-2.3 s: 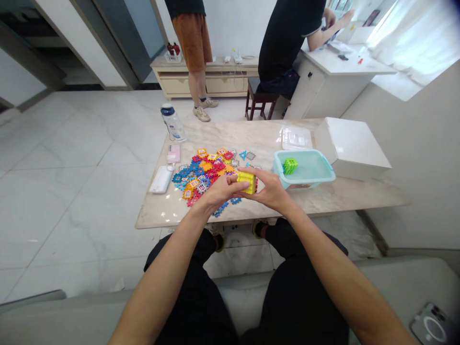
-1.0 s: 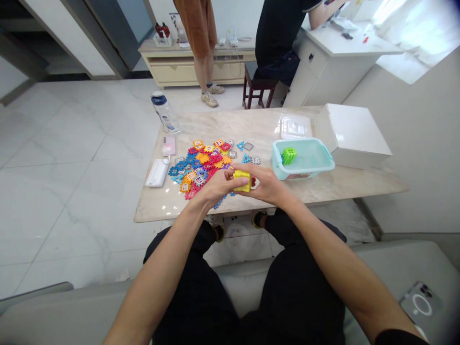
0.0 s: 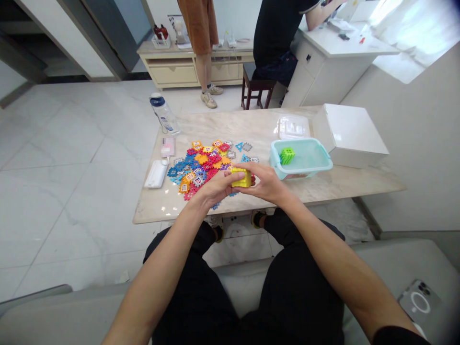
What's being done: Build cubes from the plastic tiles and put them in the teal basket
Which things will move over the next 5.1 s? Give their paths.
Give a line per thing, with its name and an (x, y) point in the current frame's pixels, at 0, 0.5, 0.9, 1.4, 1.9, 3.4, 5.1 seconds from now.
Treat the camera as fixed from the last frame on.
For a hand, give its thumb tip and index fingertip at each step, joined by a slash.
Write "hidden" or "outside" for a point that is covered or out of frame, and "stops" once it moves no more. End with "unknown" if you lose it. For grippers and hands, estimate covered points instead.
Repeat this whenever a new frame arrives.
thick stack of yellow tiles: (241, 177) (270, 162) (327, 168) (341, 166) (296, 166) (291, 172) (292, 170)
teal plastic basket: (300, 158) (300, 158) (300, 158) (297, 157) (289, 168) stops
left hand: (247, 176)/(248, 177) (237, 142)/(242, 150) (289, 160)/(287, 157) (289, 174)/(289, 174) (274, 184)/(273, 183) stops
right hand: (233, 189)/(231, 168) (260, 173)/(262, 152) (314, 173)/(320, 161) (330, 169)/(337, 159) (295, 172)/(295, 165) (292, 186)/(293, 178) (294, 178)/(298, 172)

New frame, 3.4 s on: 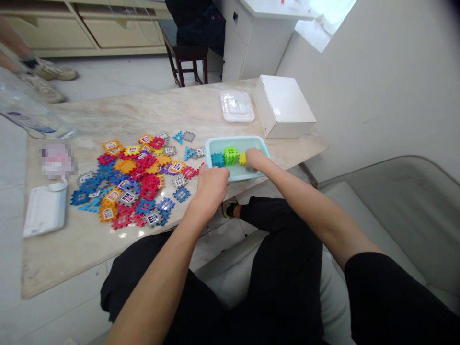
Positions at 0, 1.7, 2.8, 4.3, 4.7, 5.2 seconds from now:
teal plastic basket: (237, 158) (237, 160) (244, 166) stops
left hand: (226, 180)/(225, 181) (228, 181)/(226, 179) (142, 295)/(146, 279) (172, 268)/(179, 261) (173, 271)/(178, 265) (179, 267)/(183, 260)
right hand: (247, 172)/(247, 164) (247, 165)/(249, 157) (224, 231)/(226, 226) (204, 246)/(201, 243) (209, 241)/(206, 238) (209, 240)/(207, 238)

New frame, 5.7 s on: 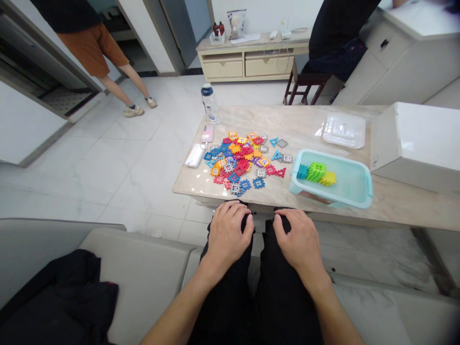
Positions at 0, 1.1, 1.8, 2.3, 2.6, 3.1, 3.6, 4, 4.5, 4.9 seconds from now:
small stack of yellow tiles: hidden hidden hidden (228, 162) (231, 161) (233, 155) (282, 194) (278, 210) (266, 187) (254, 187)
left hand: (249, 216)/(253, 216) (229, 182)/(234, 182) (221, 161)/(224, 161) (233, 163)/(227, 158) (233, 162)/(227, 157) (238, 151)/(233, 156) (272, 191)/(270, 198) (272, 203)/(272, 211) (242, 208)/(239, 207) (248, 165)/(250, 164)
right hand: (277, 217)/(274, 215) (278, 218)/(275, 216) (282, 218)/(280, 214) (279, 216)/(278, 210) (280, 216)/(279, 211) (299, 222)/(295, 219) (293, 221)/(295, 189) (267, 220)/(267, 198) (259, 192)/(265, 188) (256, 197)/(254, 184)

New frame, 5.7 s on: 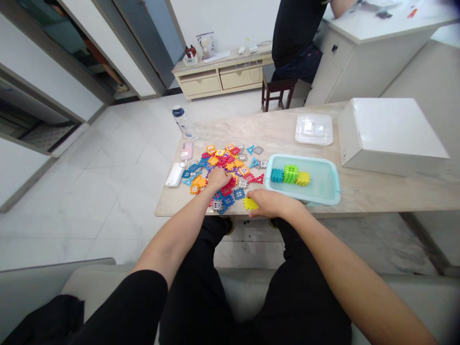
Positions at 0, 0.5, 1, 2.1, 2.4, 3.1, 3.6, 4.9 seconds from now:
small stack of yellow tiles: (251, 203) (253, 200) (249, 199) (246, 163) (243, 164) (240, 170) (238, 167) (241, 172)
right hand: (251, 216)/(249, 201) (253, 211)/(252, 199) (247, 208)/(247, 197) (241, 171)/(240, 153) (237, 174)/(235, 152) (233, 180)/(232, 160) (233, 178)/(232, 156) (238, 180)/(237, 165)

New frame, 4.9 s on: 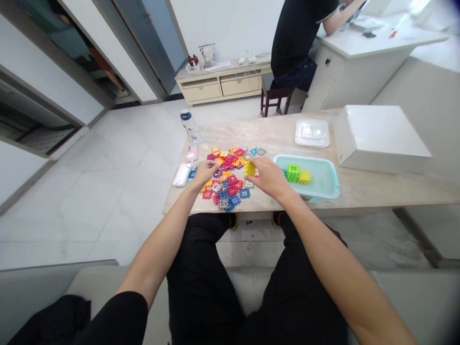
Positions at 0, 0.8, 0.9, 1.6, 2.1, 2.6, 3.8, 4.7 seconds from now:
small stack of yellow tiles: (249, 169) (244, 191) (244, 190) (258, 175) (252, 178) (249, 172) (247, 175) (261, 170)
left hand: (222, 165)/(221, 167) (227, 157)/(225, 150) (226, 157)/(224, 149) (242, 163)/(238, 159) (251, 180)/(253, 175) (246, 174)/(247, 170) (250, 176)/(252, 174) (264, 169)/(265, 171)
right hand: (247, 176)/(246, 162) (249, 193)/(243, 188) (248, 194)/(242, 187) (254, 184)/(253, 169) (254, 186)/(245, 172) (247, 179)/(245, 164) (244, 183)/(240, 165) (258, 181)/(258, 161)

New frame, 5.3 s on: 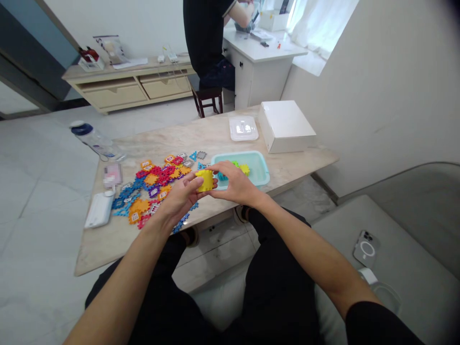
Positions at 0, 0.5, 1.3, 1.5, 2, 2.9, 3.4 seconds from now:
small stack of yellow tiles: (204, 180) (249, 162) (247, 168) stops
left hand: (208, 179)/(209, 176) (186, 161)/(188, 162) (176, 172)/(178, 170) (173, 173)/(175, 172) (176, 174)/(177, 172) stops
right hand: (209, 192)/(202, 173) (252, 170)/(251, 159) (250, 172)/(251, 166) (251, 174)/(252, 167) (250, 176)/(251, 167) (251, 181)/(245, 179) (248, 185)/(246, 181)

